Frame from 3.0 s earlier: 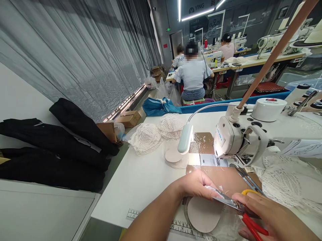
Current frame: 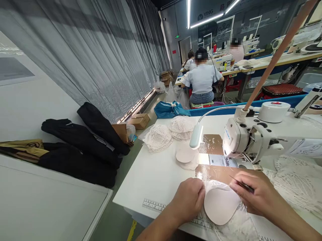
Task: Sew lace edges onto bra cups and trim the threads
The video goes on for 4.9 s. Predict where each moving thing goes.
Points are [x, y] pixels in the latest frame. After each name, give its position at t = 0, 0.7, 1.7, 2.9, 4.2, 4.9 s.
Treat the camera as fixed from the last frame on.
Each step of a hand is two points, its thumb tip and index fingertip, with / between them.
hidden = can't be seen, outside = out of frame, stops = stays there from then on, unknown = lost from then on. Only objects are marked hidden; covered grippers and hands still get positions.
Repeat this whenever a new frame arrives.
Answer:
metal thread snips: hidden [232, 184] [231, 181] [246, 188] [224, 178] [224, 177]
padded bra cup with white lace: [224, 206] [227, 209] [228, 204] [242, 208] stops
padded bra cup with white lace: [186, 156] [186, 156] [186, 156] [206, 176] [207, 191] [208, 192]
left hand: [205, 192]/[204, 197] [225, 193]/[222, 193] [225, 186]/[222, 192] [204, 165]/[201, 168] [221, 181]/[220, 182] [220, 182]/[218, 182]

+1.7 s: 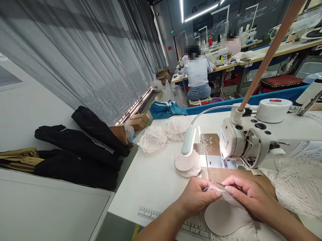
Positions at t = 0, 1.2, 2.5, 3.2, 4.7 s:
metal thread snips: [229, 187] [243, 196] [217, 181] [217, 180] [220, 170]
padded bra cup with white lace: [226, 214] [241, 218] stops
padded bra cup with white lace: [187, 163] [202, 183] [203, 201] [204, 202] [205, 197]
left hand: [223, 195]/[220, 199] [200, 170]/[197, 173] [218, 188]/[218, 187] [217, 188]/[216, 188] [214, 183]/[213, 182]
right hand: [225, 185]/[222, 192] [235, 193]/[237, 199] [217, 184]/[213, 184] [215, 181]/[214, 186] [223, 171]/[216, 170]

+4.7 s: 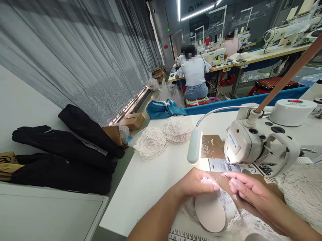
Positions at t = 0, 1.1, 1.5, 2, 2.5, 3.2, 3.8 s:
metal thread snips: [231, 179] [230, 191] [230, 190] [229, 190] [222, 187] [229, 185] [232, 189]
padded bra cup with white lace: [214, 210] [215, 211] [215, 210] [216, 212] [217, 215] [218, 215] [216, 211]
left hand: [222, 192]/[219, 189] [225, 193]/[218, 194] [226, 193]/[216, 194] [225, 196]/[211, 196] [228, 202]/[216, 201] [222, 197]/[215, 190] [220, 190]/[219, 186]
right hand: [231, 178]/[221, 175] [224, 189]/[219, 191] [224, 189]/[220, 191] [223, 189]/[219, 192] [221, 187]/[221, 192] [219, 186]/[222, 191] [227, 190]/[222, 190]

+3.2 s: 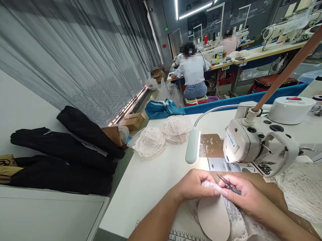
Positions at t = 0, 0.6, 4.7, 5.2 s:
metal thread snips: [229, 185] [232, 189] [312, 234] [312, 234]
padded bra cup with white lace: [217, 216] [216, 211] outside outside
left hand: [221, 197]/[215, 189] [219, 190]/[218, 186] outside outside/[296, 219]
right hand: [219, 185]/[221, 191] [226, 189]/[221, 190] outside unknown

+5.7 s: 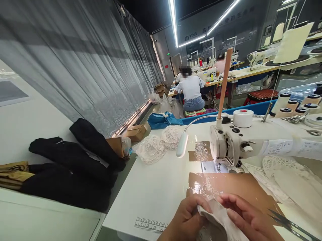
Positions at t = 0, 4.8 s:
padded bra cup with white lace: [217, 221] [157, 185]
left hand: [207, 216]/[210, 216] outside/[215, 234]
right hand: [229, 210]/[219, 200] [235, 208]/[230, 214]

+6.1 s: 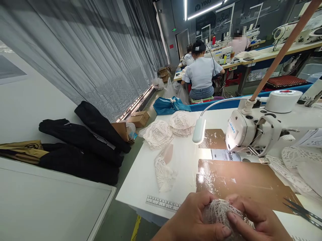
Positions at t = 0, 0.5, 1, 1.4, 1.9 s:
padded bra cup with white lace: [222, 218] [227, 219] [234, 220] [233, 216] [210, 152]
left hand: [231, 236]/[224, 217] [228, 215]/[221, 212] [240, 227]/[224, 211] [241, 207]/[229, 208] [214, 158]/[210, 166]

